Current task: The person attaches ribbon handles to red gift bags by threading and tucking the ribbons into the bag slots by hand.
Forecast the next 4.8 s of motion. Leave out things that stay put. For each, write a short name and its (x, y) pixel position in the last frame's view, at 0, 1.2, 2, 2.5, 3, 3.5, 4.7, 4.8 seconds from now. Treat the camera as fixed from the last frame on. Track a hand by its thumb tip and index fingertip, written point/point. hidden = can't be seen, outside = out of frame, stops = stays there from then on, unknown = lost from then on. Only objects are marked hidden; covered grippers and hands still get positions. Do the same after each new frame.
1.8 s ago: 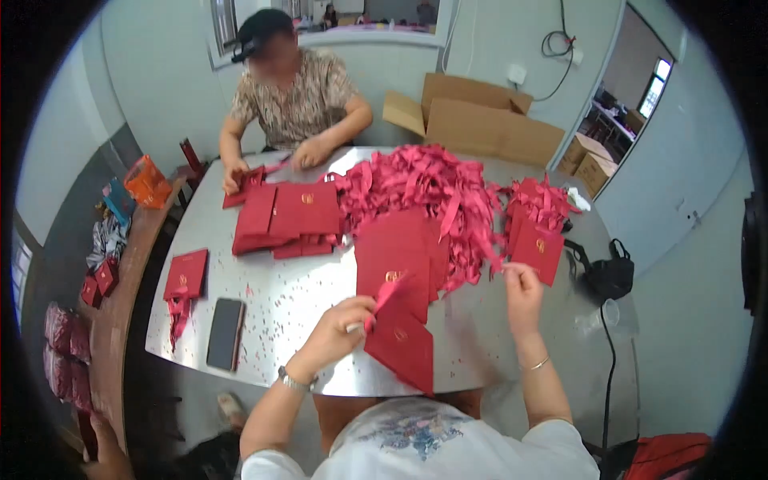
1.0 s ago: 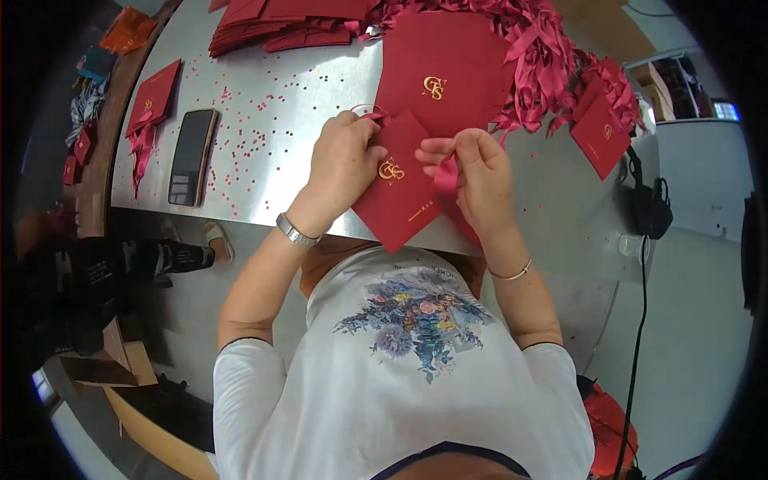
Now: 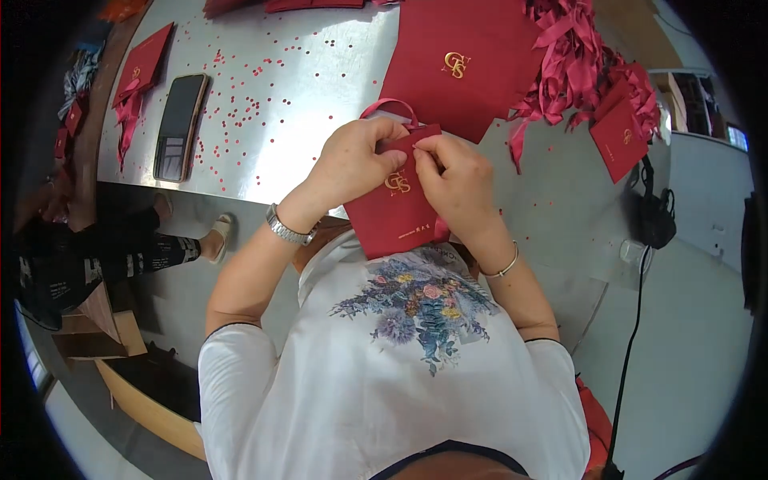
red gift bag with gold logo: (395, 198) (404, 206) (404, 211) (402, 210) (395, 215) (388, 208) (398, 172) (400, 176)
pink satin ribbon: (439, 222) (433, 199) (434, 207) (435, 211) (419, 167) (402, 160) (479, 165) (484, 168)
left hand: (397, 156)/(401, 142) (398, 165)/(401, 145) (400, 166)/(406, 150) (398, 163)/(406, 149) (400, 162)/(403, 160) (335, 103)/(338, 97) (352, 146)/(342, 141) (355, 150)/(343, 145)
right hand: (420, 150)/(424, 147) (418, 155)/(417, 138) (420, 159)/(422, 154) (410, 161)/(422, 142) (407, 182)/(422, 151) (412, 191)/(415, 145) (537, 231)/(535, 208) (542, 222)/(538, 206)

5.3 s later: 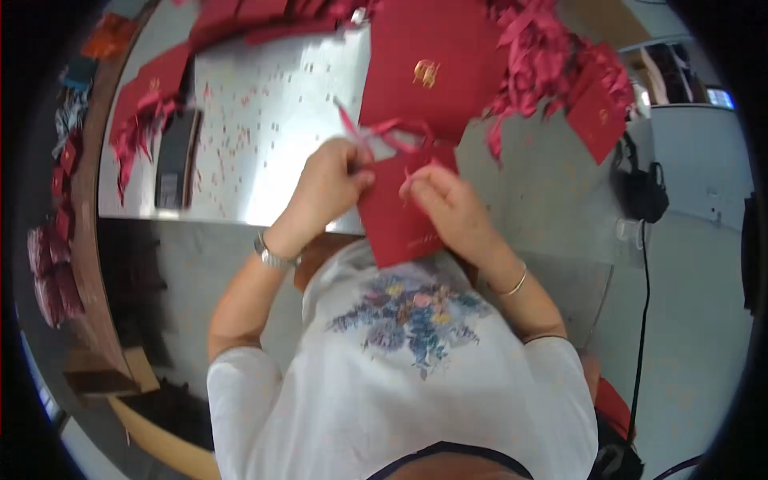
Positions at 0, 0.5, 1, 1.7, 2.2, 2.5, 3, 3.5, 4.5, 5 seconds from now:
red gift bag with gold logo: (403, 209) (402, 213) (406, 210) (418, 187) (417, 195) (409, 192) (414, 194) (416, 205) stops
pink satin ribbon: (420, 166) (428, 170) (417, 157) (423, 164) (428, 201) (424, 181) (418, 170) (402, 197) stops
left hand: (363, 175)/(360, 165) (365, 187)/(361, 177) (366, 181)/(366, 175) (365, 182)/(367, 180) (363, 177)/(367, 174) (337, 146)/(342, 142) (391, 146)/(402, 139) (393, 151)/(401, 145) (391, 157)/(394, 148) (377, 141)/(388, 124)
right hand: (414, 186)/(409, 191) (388, 189)/(398, 197) (383, 182)/(393, 184) (375, 195)/(391, 195) (455, 204)/(456, 182) (445, 196)/(442, 170) (444, 193)/(437, 171) (414, 162)/(422, 171) (423, 170)/(428, 165) (413, 173)/(423, 169)

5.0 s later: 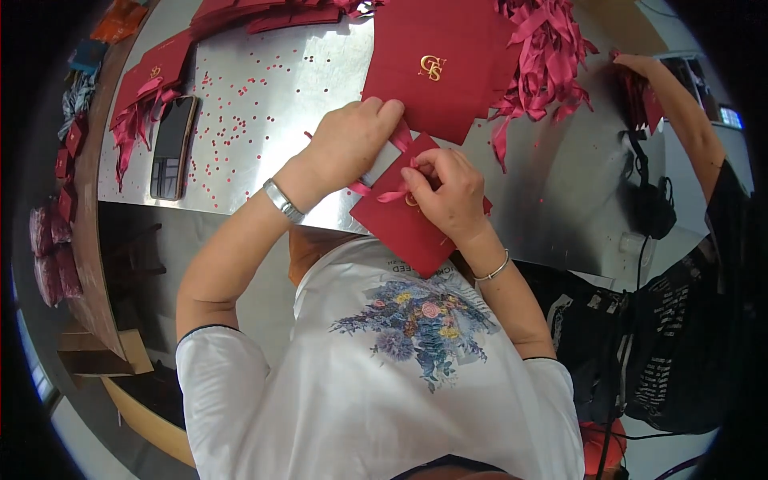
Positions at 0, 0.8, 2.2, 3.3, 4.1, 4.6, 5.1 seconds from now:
red gift bag with gold logo: (416, 209) (417, 208) (405, 217) (412, 233) (429, 241) (452, 242) (461, 218)
pink satin ribbon: (395, 192) (391, 181) (372, 184) (374, 207) (404, 211) (435, 205) (441, 184)
left hand: (376, 132)/(388, 115) (366, 113)/(376, 102) (372, 154)/(382, 149) (387, 167)/(390, 166) (391, 163)/(395, 164) (356, 137)/(360, 117) (384, 173)/(389, 173)
right hand: (412, 169)/(423, 165) (411, 169)/(414, 164) (389, 175)/(394, 173) (387, 182)/(396, 177) (417, 188)/(432, 155) (451, 185)/(468, 155) (468, 168)/(485, 142)

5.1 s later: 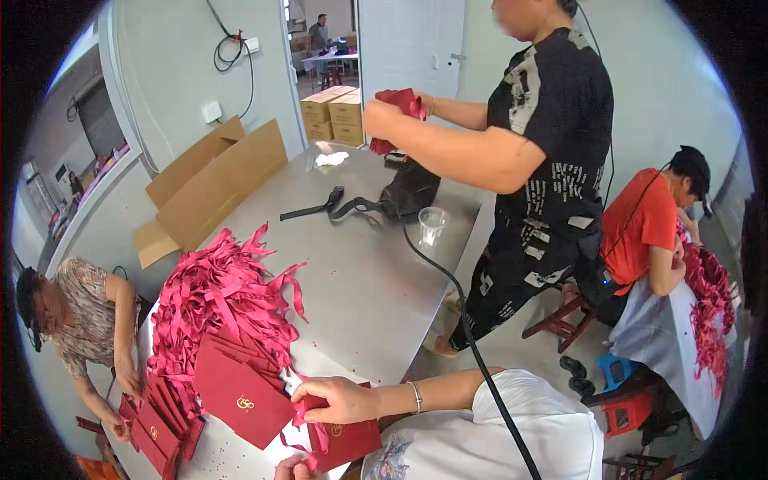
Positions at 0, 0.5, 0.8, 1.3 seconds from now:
red gift bag with gold logo: (344, 432) (353, 441) (346, 436) (316, 379)
pink satin ribbon: (319, 434) (323, 438) (318, 433) (294, 361)
left hand: (300, 463)/(305, 457) (290, 464)/(294, 467) (284, 461)/(290, 467) (303, 421)/(289, 411)
right hand: (309, 419)/(296, 399) (315, 422)/(301, 406) (312, 414)/(298, 396) (300, 336)/(296, 327)

